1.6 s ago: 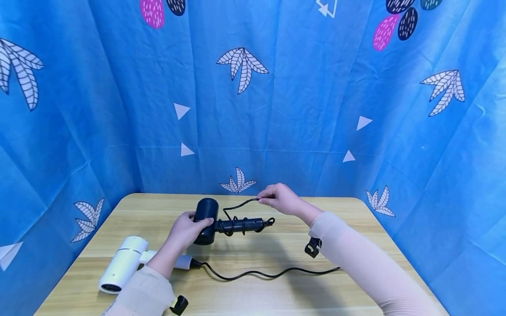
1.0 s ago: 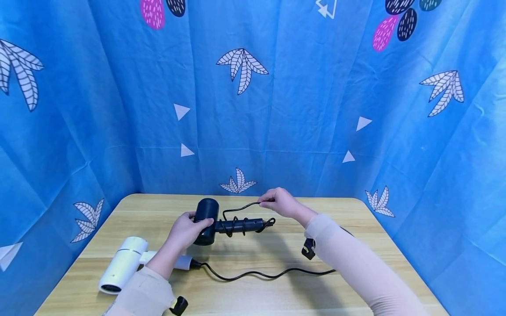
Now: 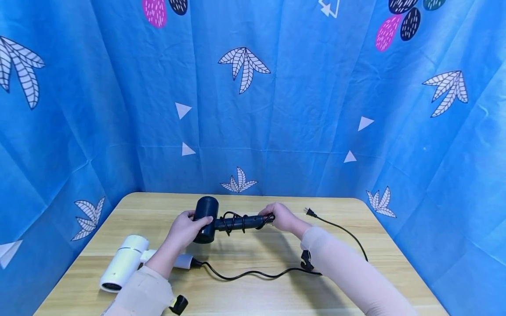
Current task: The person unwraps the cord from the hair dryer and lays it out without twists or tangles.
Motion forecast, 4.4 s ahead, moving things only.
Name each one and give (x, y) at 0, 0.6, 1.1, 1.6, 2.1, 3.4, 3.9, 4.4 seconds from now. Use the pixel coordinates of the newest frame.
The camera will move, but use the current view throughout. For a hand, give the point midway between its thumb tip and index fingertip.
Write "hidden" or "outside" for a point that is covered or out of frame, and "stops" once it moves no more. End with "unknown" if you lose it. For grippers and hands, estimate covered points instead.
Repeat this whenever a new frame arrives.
right hand: (260, 221) (256, 232) (255, 240) (253, 244) (251, 245) (240, 217) (241, 206) (243, 201)

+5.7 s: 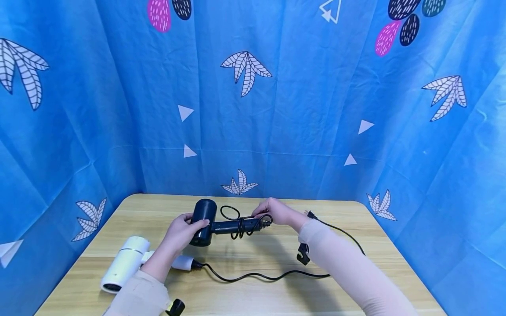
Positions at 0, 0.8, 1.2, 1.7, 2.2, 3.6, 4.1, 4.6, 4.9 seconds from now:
left hand: (197, 218) (195, 217) (193, 216) (189, 217) (187, 217) (187, 220) stops
right hand: (251, 220) (255, 231) (253, 237) (257, 239) (262, 236) (276, 203) (284, 191) (292, 187) (296, 190)

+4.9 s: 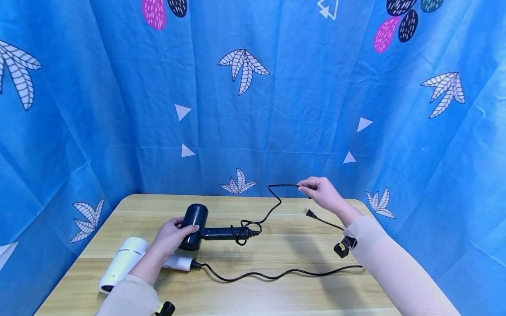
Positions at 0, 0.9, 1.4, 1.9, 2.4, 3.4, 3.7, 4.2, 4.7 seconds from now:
right hand: (295, 188) (303, 200) (306, 206) (308, 215) (309, 224) (312, 237) (313, 239) (314, 237) (314, 235)

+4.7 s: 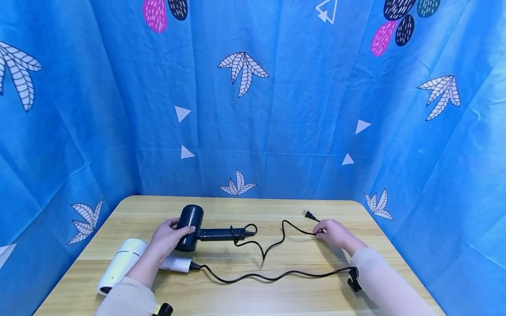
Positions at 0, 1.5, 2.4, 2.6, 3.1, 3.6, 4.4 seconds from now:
right hand: (313, 236) (306, 234) (285, 232) (279, 234) (265, 240) (258, 244) (255, 247)

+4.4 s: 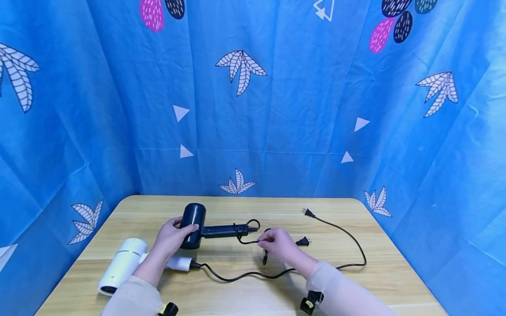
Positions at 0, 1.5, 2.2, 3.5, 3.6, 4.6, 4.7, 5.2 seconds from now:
black hair dryer with cord: (206, 232) (208, 236) (208, 232) (201, 228) (200, 227) (192, 229) (192, 228) (189, 228)
left hand: (186, 222) (188, 224) (187, 222) (178, 220) (178, 220) (169, 220) (169, 219) (165, 218)
right hand: (255, 245) (268, 211) (271, 220) (278, 232) (279, 231) (298, 215) (300, 214) (309, 208)

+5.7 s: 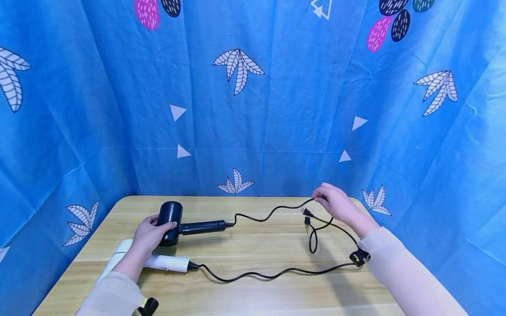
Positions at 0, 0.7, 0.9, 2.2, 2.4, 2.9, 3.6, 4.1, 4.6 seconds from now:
black hair dryer with cord: (183, 229) (181, 228) (182, 228) (180, 233) (180, 233) (179, 232) (180, 234) (181, 238) (182, 240)
right hand: (312, 199) (321, 197) (322, 200) (325, 217) (325, 219) (325, 215) (334, 221) (337, 233) (336, 240)

